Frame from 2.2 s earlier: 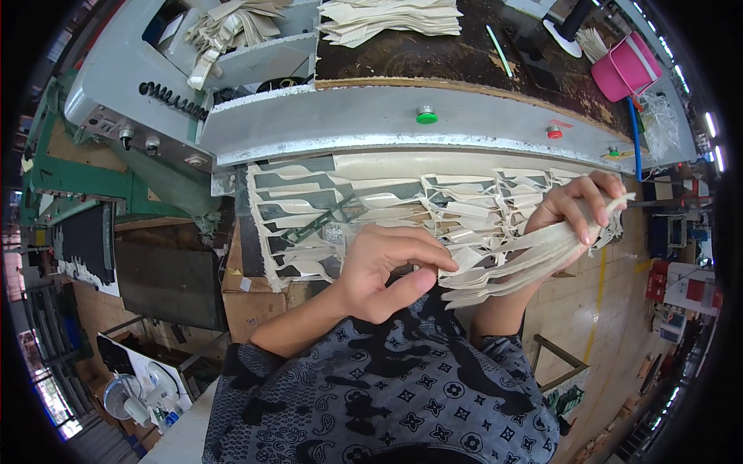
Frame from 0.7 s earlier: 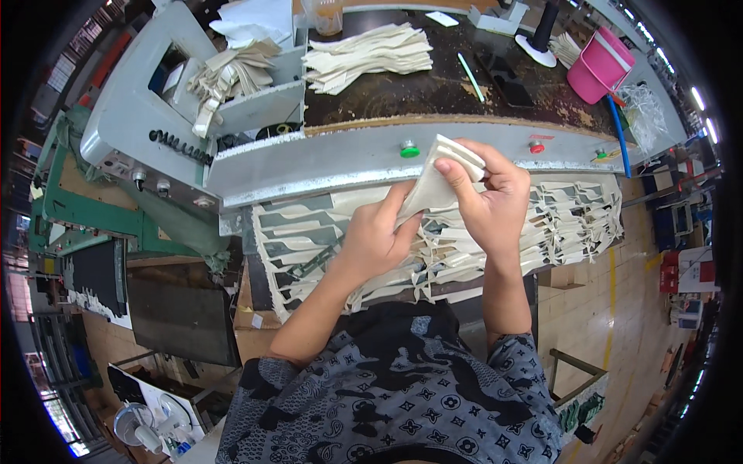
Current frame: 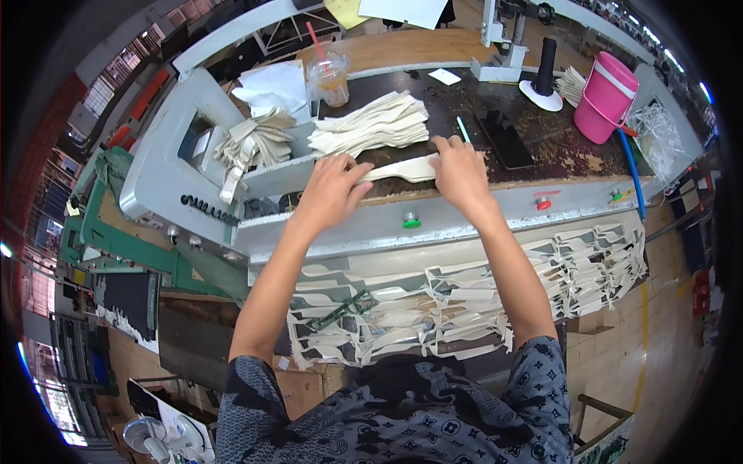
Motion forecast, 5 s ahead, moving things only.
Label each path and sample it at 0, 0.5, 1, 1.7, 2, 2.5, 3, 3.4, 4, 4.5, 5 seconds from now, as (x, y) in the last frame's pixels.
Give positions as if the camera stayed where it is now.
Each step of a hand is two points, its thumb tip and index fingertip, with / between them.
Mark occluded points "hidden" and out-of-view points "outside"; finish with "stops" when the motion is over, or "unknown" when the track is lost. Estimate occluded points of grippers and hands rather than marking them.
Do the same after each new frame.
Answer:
bundle of cream cut strips: (406, 169) (394, 157) (412, 215) stops
green metal cutting die: (341, 311) (341, 311) (341, 311) (347, 344) (358, 342) (387, 301) (404, 301) (409, 299) (410, 301) (402, 306) (403, 308)
cream sheet with cut-outs: (459, 296) (459, 296) (445, 303) (431, 326) (431, 326) (431, 326) (431, 326) (433, 326) (430, 332) stops
dark gray cutting board: (447, 278) (447, 278) (428, 285) (409, 322) stops
left hand: (367, 185)/(369, 166) (372, 187)/(372, 173) (395, 356)/(386, 347) (379, 341)/(369, 323) (362, 356)/(345, 331) (356, 297)/(349, 303) (353, 303)/(348, 292) (359, 298)/(363, 282) (385, 318)/(373, 293) (373, 322)/(360, 304) (373, 323)/(364, 315)
right hand: (431, 160)/(436, 139) (405, 179)/(409, 154) (421, 356)/(425, 338) (420, 309)/(426, 297) (411, 292)/(413, 267) (431, 308)/(430, 282) (431, 309)/(429, 289) (438, 277)/(434, 271) (448, 303)/(442, 286) (431, 311)/(432, 291) (437, 314)/(437, 298)

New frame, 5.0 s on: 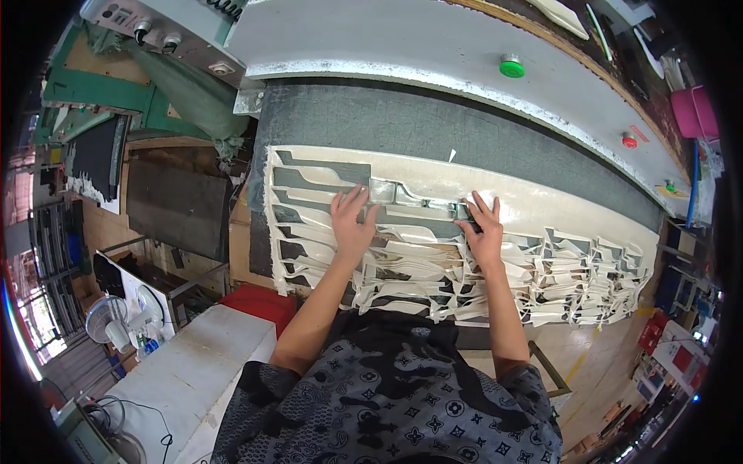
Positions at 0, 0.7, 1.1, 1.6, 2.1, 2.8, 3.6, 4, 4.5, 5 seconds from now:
green metal cutting die: (418, 200) (423, 203) (421, 201) (420, 198) (414, 198) (419, 197) (385, 217) (402, 239) (415, 220) (422, 193)
left hand: (376, 206)/(368, 191) (378, 206)/(370, 195) (376, 205)/(369, 196) (373, 204)/(366, 194) (372, 202)/(361, 188) (375, 204)/(367, 187) (367, 181)/(357, 168) (382, 212)/(384, 189) (379, 239)/(379, 208) (394, 193)/(382, 159)
right hand: (458, 222)/(464, 202) (462, 223)/(469, 208) (461, 223)/(469, 208) (460, 221)/(471, 201) (458, 221)/(464, 207) (460, 223)/(467, 209) (428, 290)/(421, 292) (418, 296)/(420, 287) (475, 209)/(477, 193) (460, 216)/(471, 203)

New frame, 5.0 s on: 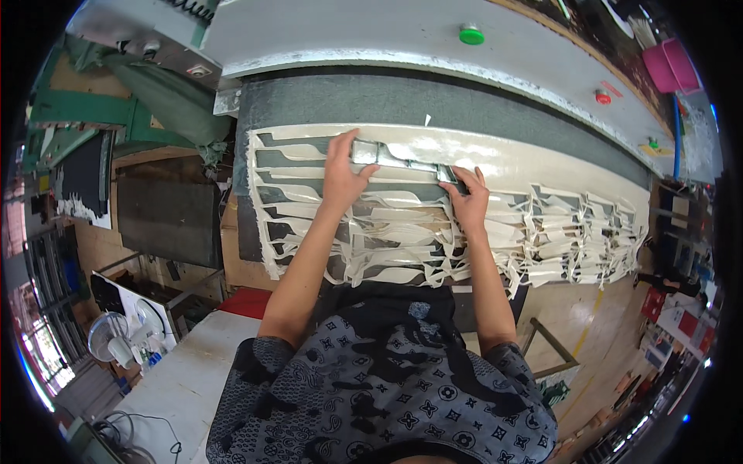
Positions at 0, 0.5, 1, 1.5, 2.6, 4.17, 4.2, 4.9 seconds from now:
left hand: (375, 165)/(360, 133) (369, 151)/(355, 138) (360, 176)/(346, 154) (357, 184)/(344, 162) (359, 188)/(348, 170) stops
right hand: (443, 181)/(452, 168) (452, 168)/(454, 161) (441, 185)/(446, 169) (438, 186)/(447, 171) (442, 191)/(457, 171) (455, 184)/(456, 172) stops

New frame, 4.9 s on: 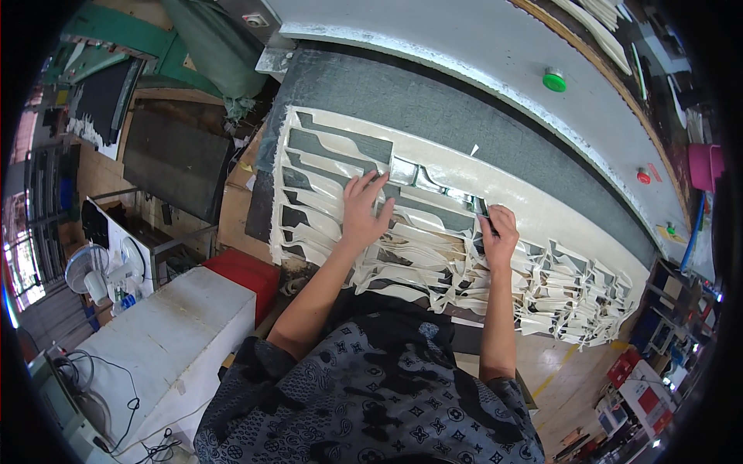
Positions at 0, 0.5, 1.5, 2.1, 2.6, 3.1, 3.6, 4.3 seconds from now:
green metal cutting die: (437, 188) (437, 186) (437, 208) (437, 208) (437, 208) (445, 185) (415, 167) (310, 175)
cream sheet with cut-outs: (447, 232) (447, 232) (463, 244) stops
dark gray cutting board: (453, 213) (453, 213) (471, 220) (471, 223) (472, 217) (463, 210) stops
left hand: (391, 201)/(386, 176) (391, 201)/(387, 177) (396, 282)/(397, 261) (395, 276)/(396, 256) (393, 283)/(394, 264) (462, 203)/(469, 191) (402, 160)/(380, 116) (277, 165)/(247, 143)
right hand: (482, 218)/(486, 207) (482, 219)/(487, 207) (485, 190)/(488, 204) (425, 291)/(446, 278) (428, 293)/(445, 284) (500, 203)/(499, 195) (491, 207)/(489, 197) (409, 193)/(421, 172)

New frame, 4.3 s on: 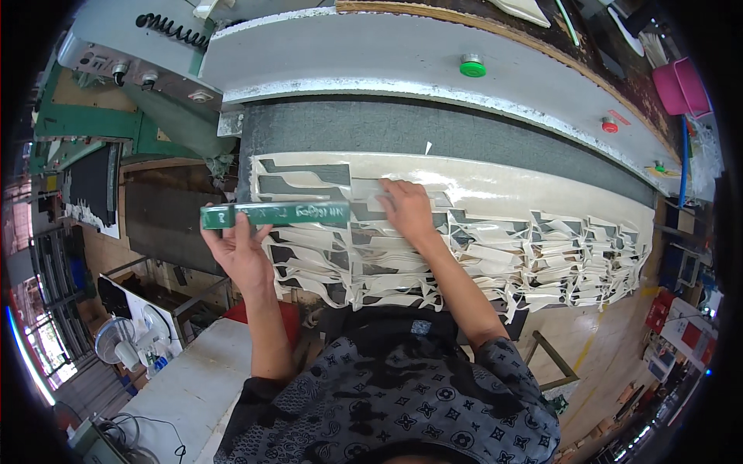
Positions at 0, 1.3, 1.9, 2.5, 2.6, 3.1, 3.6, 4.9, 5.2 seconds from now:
green metal cutting die: (276, 215) (388, 261) (376, 255) (341, 254) (342, 265) (377, 257) (379, 241) (299, 256) (309, 245)
small stack of cream cut strips: (401, 195) (468, 157) (484, 221) (395, 233) (400, 243) (398, 245) (401, 265) outside outside
left hand: (242, 215)/(215, 202) (385, 221)/(368, 189) (370, 243)/(332, 217) (347, 272)/(331, 247) (342, 275)/(329, 247) (377, 282)/(372, 264) (375, 273)/(379, 257) (305, 264)/(301, 255) (317, 248)/(302, 235)
right hand: (378, 205)/(384, 182) (469, 152)/(470, 149) (490, 223)/(482, 212) (400, 226)/(386, 219) (393, 228)/(379, 222) (385, 230)/(378, 223) (404, 243)/(389, 253) outside (486, 34)/(523, 9)

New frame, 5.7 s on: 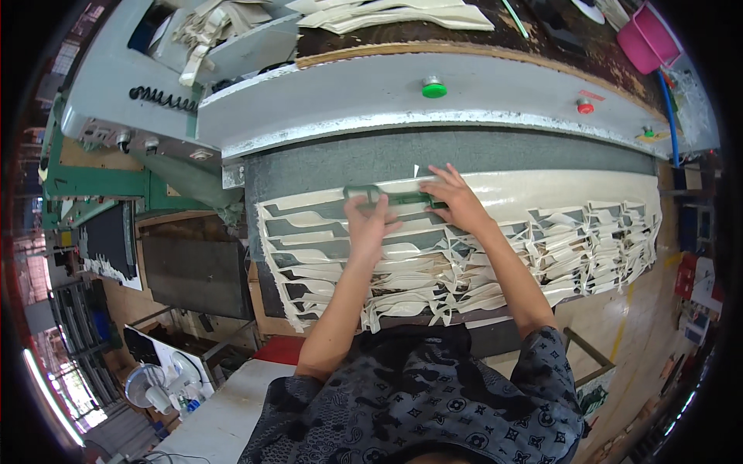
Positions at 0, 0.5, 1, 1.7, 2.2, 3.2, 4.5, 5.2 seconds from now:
green metal cutting die: (392, 197) (396, 199) (393, 198) (396, 199) (392, 191) (395, 198) (372, 251) (408, 201)
left hand: (382, 199)/(366, 197) (357, 211)/(345, 183) (359, 210)/(345, 187) (360, 212)/(345, 186) (359, 207)/(341, 183) (360, 211)/(345, 187) (355, 241)/(361, 247) (383, 202)/(384, 193)
right hand: (428, 211)/(422, 190) (431, 211)/(435, 189) (436, 207)/(440, 186) (434, 209)/(438, 187) (439, 202)/(441, 182) (436, 207)/(438, 187) (393, 275)/(379, 270) (428, 216)/(444, 195)

